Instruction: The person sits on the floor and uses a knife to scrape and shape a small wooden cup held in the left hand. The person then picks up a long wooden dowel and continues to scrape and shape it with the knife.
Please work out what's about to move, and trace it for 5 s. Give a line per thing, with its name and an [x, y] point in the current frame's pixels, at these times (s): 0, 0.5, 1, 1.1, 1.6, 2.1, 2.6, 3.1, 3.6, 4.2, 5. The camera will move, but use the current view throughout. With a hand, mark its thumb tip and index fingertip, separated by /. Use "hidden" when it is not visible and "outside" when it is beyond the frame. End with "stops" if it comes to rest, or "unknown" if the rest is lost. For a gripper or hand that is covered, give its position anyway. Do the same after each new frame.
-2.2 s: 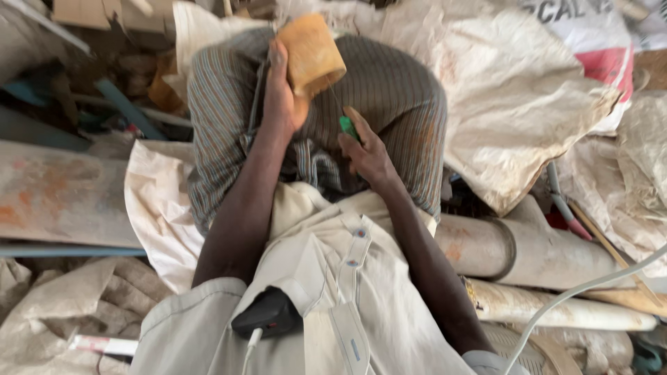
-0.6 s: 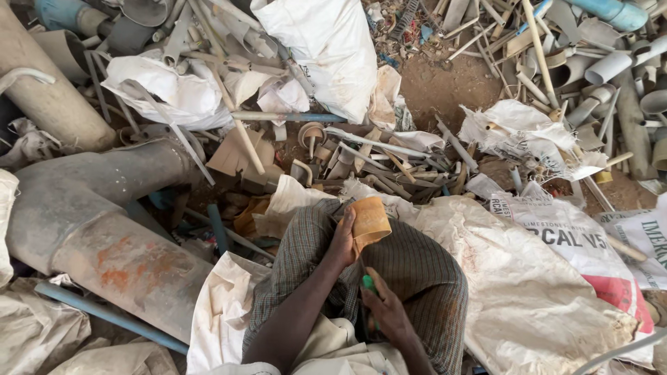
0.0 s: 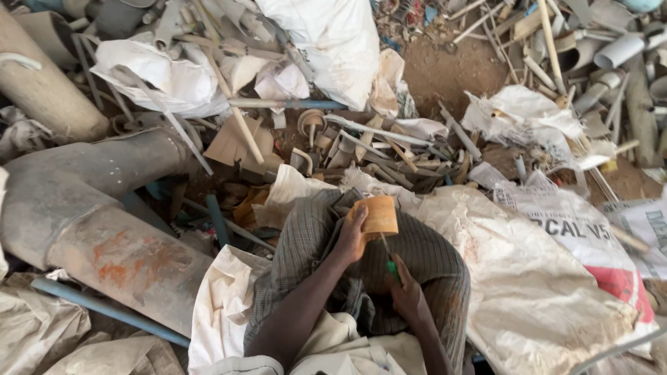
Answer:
tan-orange cup-shaped tube piece: [377, 216] [382, 208] [376, 194] [376, 193] [373, 192] [375, 191] [373, 191] [372, 187] [371, 189] [366, 185] [363, 185]
knife with green handle: [389, 256] [385, 255] [369, 251] [369, 250] [385, 240] [388, 237] [371, 241] [369, 246] [384, 235] [364, 244] [364, 245]
left hand: [361, 207]/[368, 202] [365, 202]/[372, 196] [353, 185]/[368, 181] [353, 186]/[366, 182] [350, 188]/[366, 181] [347, 185]/[365, 178] [347, 182]/[367, 176] [349, 183]/[368, 179] [349, 183]/[362, 177] [345, 179]/[361, 172] [343, 178]/[362, 172]
right hand: [385, 274]/[391, 253] [387, 276]/[396, 258] [366, 270]/[375, 247] [371, 272]/[379, 249] [383, 261]/[390, 241] [384, 259]/[390, 240] [368, 251]/[376, 229] [370, 264]/[377, 244] [380, 255]/[388, 235] [367, 264]/[375, 243] [366, 262]/[373, 237]

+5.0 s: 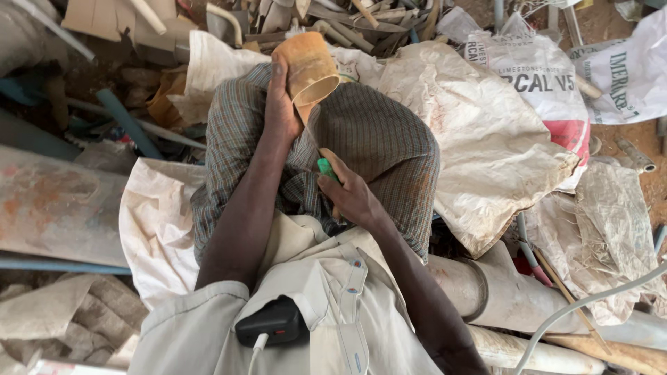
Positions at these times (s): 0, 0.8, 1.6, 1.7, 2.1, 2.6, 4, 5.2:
knife with green handle: [318, 149] [320, 151] [323, 151] [338, 143] [339, 137] [349, 127] [348, 131] [343, 124]
left hand: [278, 60]/[303, 49] [278, 59]/[299, 48] [279, 59]/[298, 45] [281, 60]/[301, 48] [279, 63]/[298, 46] [281, 64]/[303, 51] [293, 62]/[306, 50] [286, 60]/[304, 49]
right hand: [324, 169]/[328, 137] [325, 170]/[331, 144] [329, 174]/[334, 147] [344, 164]/[351, 141] [344, 163]/[352, 142] [347, 150]/[355, 125] [345, 152]/[342, 130] [355, 155]/[351, 133]

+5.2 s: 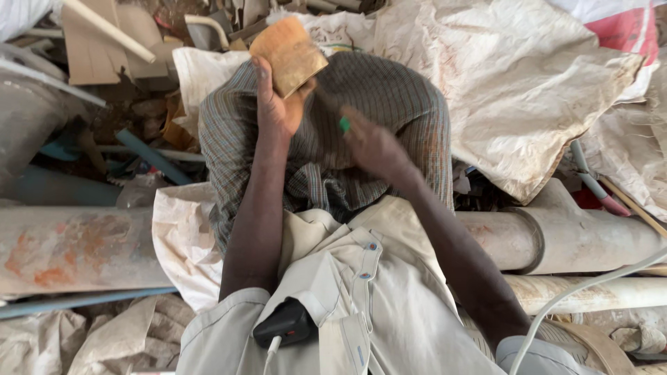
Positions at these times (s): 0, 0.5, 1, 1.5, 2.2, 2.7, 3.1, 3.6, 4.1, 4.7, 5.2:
tan-orange cup-shaped tube piece: [290, 55] [291, 53] [276, 51] [264, 13] [70, 185] [79, 213] [55, 187] [333, 76] [332, 105] [345, 135] [368, 110]
knife with green handle: [335, 111] [329, 127] [353, 120] [363, 107] [355, 98] [347, 101] [354, 108] [400, 133] [393, 131] [385, 173] [398, 149]
left hand: [256, 66]/[276, 46] [261, 62]/[275, 49] [249, 63]/[258, 43] [268, 22]/outside [117, 185]/[44, 198] [123, 221]/[62, 230] [78, 198]/[6, 224] [303, 89]/[315, 63] [306, 106]/[319, 77] [325, 94]/[316, 74] [298, 92]/[315, 69]
right hand: [354, 139]/[345, 118] [341, 143]/[339, 119] [362, 157]/[365, 131] [370, 135]/[369, 113] [361, 127]/[368, 104] [351, 130]/[361, 106] [359, 134]/[367, 110] [403, 174]/[405, 138] [412, 169]/[413, 139] [403, 189]/[394, 165] [406, 173]/[408, 142]

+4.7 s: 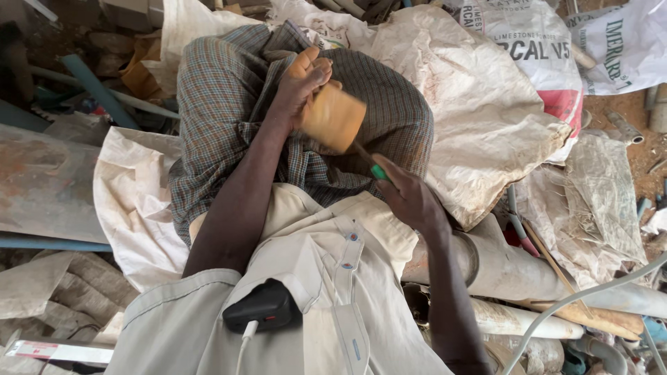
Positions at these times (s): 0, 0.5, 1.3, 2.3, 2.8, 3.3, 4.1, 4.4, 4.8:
tan-orange cup-shaped tube piece: [332, 116] [368, 93] [354, 79] [328, 52] [328, 51] [323, 49] [315, 45] [313, 43] [308, 40]
knife with green handle: [369, 160] [388, 139] [359, 117] [349, 129] [344, 132] [338, 134] [351, 132] [352, 127] [362, 126]
left hand: [327, 67]/[316, 47] [305, 53]/[319, 40] [332, 75]/[340, 56] [305, 51]/[320, 41] [305, 51]/[318, 36] [299, 49]/[303, 32] [291, 49]/[292, 30] [292, 49]/[289, 28] [281, 44]/[283, 22]
right hand: [383, 179]/[379, 154] [392, 163]/[397, 134] [365, 137]/[369, 108] [365, 144]/[367, 121] [360, 151]/[360, 133] [350, 159]/[354, 137] [360, 167]/[366, 140] [362, 166]/[370, 140] [365, 161]/[375, 136]

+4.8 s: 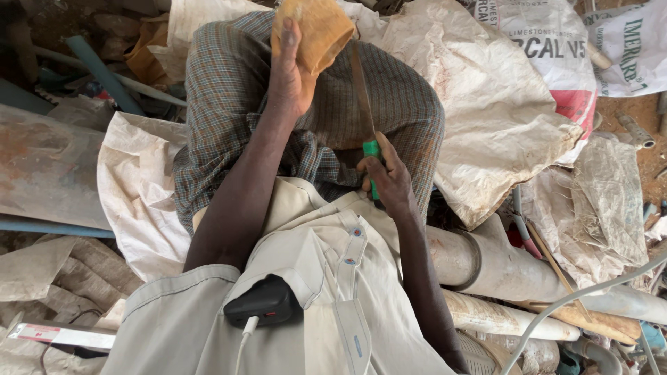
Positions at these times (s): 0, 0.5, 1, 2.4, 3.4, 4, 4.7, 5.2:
tan-orange cup-shaped tube piece: [317, 31] [40, 79] [7, 141] [284, 53] [297, 61] [309, 65] [298, 61] [328, 71]
knife with green handle: [367, 123] [363, 112] [358, 113] [343, 134] [324, 141] [358, 131] [347, 131] [353, 138]
left hand: [289, 34]/[292, 12] [45, 84]/outside [65, 152]/outside [249, 51]/[240, 21] [277, 51]/[269, 34] [283, 54]/[278, 31] [268, 51]/[263, 26] [310, 63]/[306, 66]
right hand: [369, 158]/[379, 134] [366, 150]/[371, 124] [359, 147]/[364, 123] [352, 174]/[360, 145] [341, 179]/[342, 151] [365, 166]/[372, 142] [357, 167]/[364, 140] [356, 171]/[364, 144]

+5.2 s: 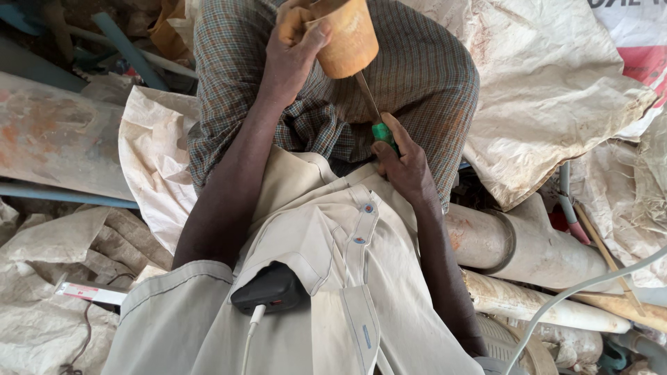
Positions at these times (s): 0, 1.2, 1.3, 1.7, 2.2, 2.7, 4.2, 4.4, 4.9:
tan-orange cup-shaped tube piece: [344, 35] [343, 20] [345, 21] [338, 23] [334, 33] [340, 36] [326, 23] [335, 22] [331, 20]
knife with green handle: [374, 109] [394, 83] [394, 85] [389, 83] [357, 82] [385, 80] [363, 56] [356, 47] [341, 57]
left hand: [324, 27]/[321, 31] [339, 36]/[334, 46] [339, 40]/[333, 44] [336, 42]/[330, 38] [327, 34]/[328, 34] [347, 37]/[341, 39] [317, 21]/[323, 6] [318, 22]/[326, 5] [310, 24]/[313, 6]
right hand: [377, 145]/[387, 115] [390, 123]/[400, 98] [391, 125]/[406, 96] [383, 123]/[395, 94] [366, 123]/[378, 93] [379, 116]/[391, 90] [375, 85]/[383, 57] [362, 71]/[370, 38] [356, 71]/[360, 51]

